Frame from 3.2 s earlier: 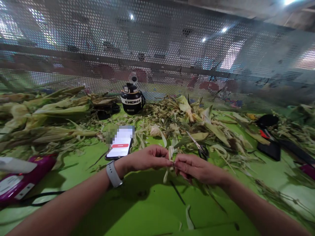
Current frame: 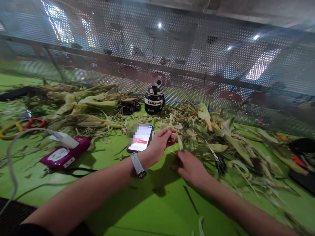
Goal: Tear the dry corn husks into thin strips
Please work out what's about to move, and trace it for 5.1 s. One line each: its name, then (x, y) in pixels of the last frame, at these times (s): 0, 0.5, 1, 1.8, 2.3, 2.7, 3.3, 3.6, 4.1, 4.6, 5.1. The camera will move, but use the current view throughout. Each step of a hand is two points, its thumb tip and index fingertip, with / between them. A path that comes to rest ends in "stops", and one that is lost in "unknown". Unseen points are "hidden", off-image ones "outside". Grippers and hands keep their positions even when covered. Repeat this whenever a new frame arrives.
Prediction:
small bunch of pale corn husk strips: (177, 141) (182, 146) (184, 151) (201, 172) (184, 144) (185, 148) (210, 172) (192, 141) (189, 144) (185, 145) (190, 153)
left hand: (175, 131)/(175, 134) (180, 135)/(181, 140) (189, 147)/(182, 153) (195, 179)/(197, 192) (181, 141)/(181, 145) (182, 146)/(177, 153) (197, 171)/(196, 181) (186, 140)/(187, 144) (186, 142)/(183, 147) (181, 142)/(179, 149) (179, 157)/(183, 163)
right hand: (175, 165)/(177, 163) (183, 147)/(187, 148) (185, 151)/(188, 149) (202, 152)/(204, 156) (186, 150)/(189, 157) (190, 151)/(191, 157) (195, 147)/(198, 152) (201, 136)/(201, 139) (195, 141)/(200, 149) (191, 145)/(192, 155) (194, 146)/(199, 157)

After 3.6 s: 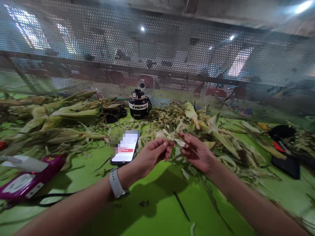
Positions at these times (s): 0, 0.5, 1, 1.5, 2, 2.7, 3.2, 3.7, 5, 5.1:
small bunch of pale corn husk strips: (177, 143) (174, 147) (171, 148) (177, 156) (175, 151) (169, 152) (170, 148) (175, 156) stops
left hand: (171, 143)/(172, 147) (172, 145)/(169, 151) (167, 145)/(166, 153) (167, 161)/(171, 167) (170, 148)/(172, 154) (165, 149)/(168, 153) (166, 150)/(170, 142) (173, 156)/(173, 164) (170, 159)/(174, 160) (171, 158)/(173, 159)
right hand: (185, 136)/(187, 140) (180, 143)/(186, 150) (177, 148)/(179, 158) (178, 149)/(185, 159) (174, 150)/(178, 153) (171, 154)/(175, 160) (171, 151)/(175, 159) (175, 147)/(181, 156) (176, 146)/(182, 154) (177, 146)/(183, 154)

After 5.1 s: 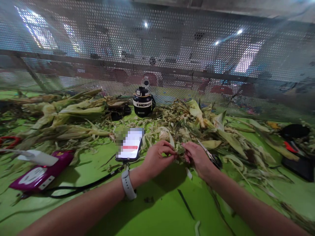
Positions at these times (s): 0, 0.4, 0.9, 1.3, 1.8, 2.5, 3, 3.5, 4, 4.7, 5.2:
small bunch of pale corn husk strips: (179, 153) (181, 154) (180, 156) (180, 162) (178, 159) (180, 169) (182, 177) (181, 178) stops
left hand: (175, 157)/(178, 158) (176, 161)/(179, 166) (177, 161)/(175, 163) (179, 160)/(174, 160) (177, 150)/(172, 153) (181, 165)/(177, 169) (186, 177)/(181, 184) (185, 172)/(180, 180) (183, 173)/(179, 178) (184, 174)/(180, 175) (181, 175)/(182, 175)
right hand: (181, 144)/(187, 152) (181, 144)/(188, 153) (180, 144)/(187, 153) (178, 145)/(185, 154) (181, 141)/(185, 152) (178, 149)/(189, 157) (172, 149)/(178, 161) (187, 175)/(188, 178) (182, 180)/(184, 184) (186, 179)/(188, 181) (187, 182)/(188, 186)

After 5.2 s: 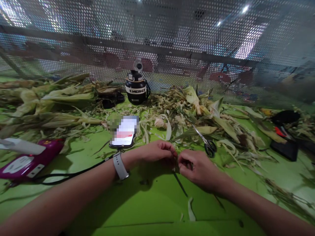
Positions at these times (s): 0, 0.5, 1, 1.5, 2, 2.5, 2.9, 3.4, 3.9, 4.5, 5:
small bunch of pale corn husk strips: (176, 163) (176, 164) (176, 164) (177, 163) (177, 166) (177, 157) (179, 155) (177, 148) (179, 146) (181, 159) (179, 159)
left hand: (176, 159)/(177, 159) (176, 162)/(176, 160) (177, 163)/(176, 161) (175, 166)/(175, 162) (174, 165)/(175, 158) (172, 157)/(173, 157) (174, 155)/(179, 154) (172, 150)/(175, 146) (170, 138)/(169, 137) (175, 144)/(174, 146) (178, 150)/(174, 154)
right hand: (182, 165)/(182, 169) (181, 168)/(184, 171) (183, 169)/(184, 173) (185, 160)/(182, 156) (181, 163)/(178, 158) (178, 160)/(176, 154) (177, 161)/(177, 159) (181, 150)/(180, 151) (183, 148)/(185, 151) (188, 150)/(189, 154) (184, 157)/(188, 164)

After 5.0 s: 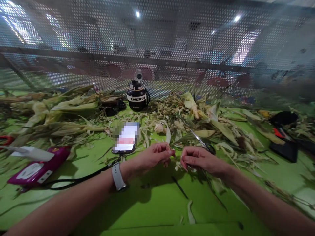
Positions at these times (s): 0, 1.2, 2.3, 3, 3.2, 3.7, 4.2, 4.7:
small bunch of pale corn husk strips: (178, 162) (175, 168) (177, 167) (175, 168) (177, 163) (177, 164) (175, 165) (173, 155)
left hand: (176, 154)/(172, 157) (178, 160)/(174, 166) (169, 156)/(173, 156) (174, 156)/(173, 163) (176, 152)/(174, 162) (179, 165)/(179, 164) (179, 168)/(177, 172) (170, 151)/(169, 153)
right hand: (182, 159)/(186, 167) (179, 167)/(178, 171) (179, 166)/(181, 171) (175, 171)/(178, 177) (179, 157)/(181, 166) (176, 158)/(181, 169) (176, 164)/(184, 173) (181, 154)/(178, 153)

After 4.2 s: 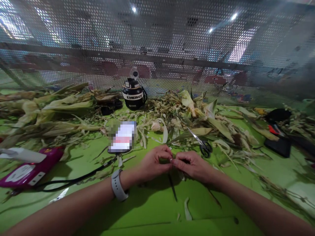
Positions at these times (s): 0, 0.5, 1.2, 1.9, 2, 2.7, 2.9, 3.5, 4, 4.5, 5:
small bunch of pale corn husk strips: (172, 163) (170, 153) (169, 143) (173, 145) (173, 145) (170, 156) (172, 150) (160, 142) (160, 137) stops
black-handled scissors: (201, 143) (201, 143) (201, 143) (201, 143) (201, 143) (201, 143) (201, 143) (201, 143) (201, 140) (189, 139) (188, 139)
left hand: (176, 165)/(174, 170) (167, 149)/(165, 151) (161, 140)/(158, 144) (166, 143)/(161, 146) (166, 143)/(161, 147) (170, 145)/(170, 141) (172, 148)/(173, 150) (166, 140)/(162, 138) (165, 138)/(161, 135) (167, 139)/(165, 136) (167, 141)/(165, 138)
right hand: (173, 162)/(181, 171) (178, 152)/(175, 151) (187, 137)/(189, 141) (182, 144)/(185, 149) (181, 145)/(185, 150) (172, 154)/(174, 160) (175, 150)/(173, 153) (204, 129)/(202, 126) (210, 147)/(210, 147) (191, 151)/(194, 144) (190, 151)/(194, 143)

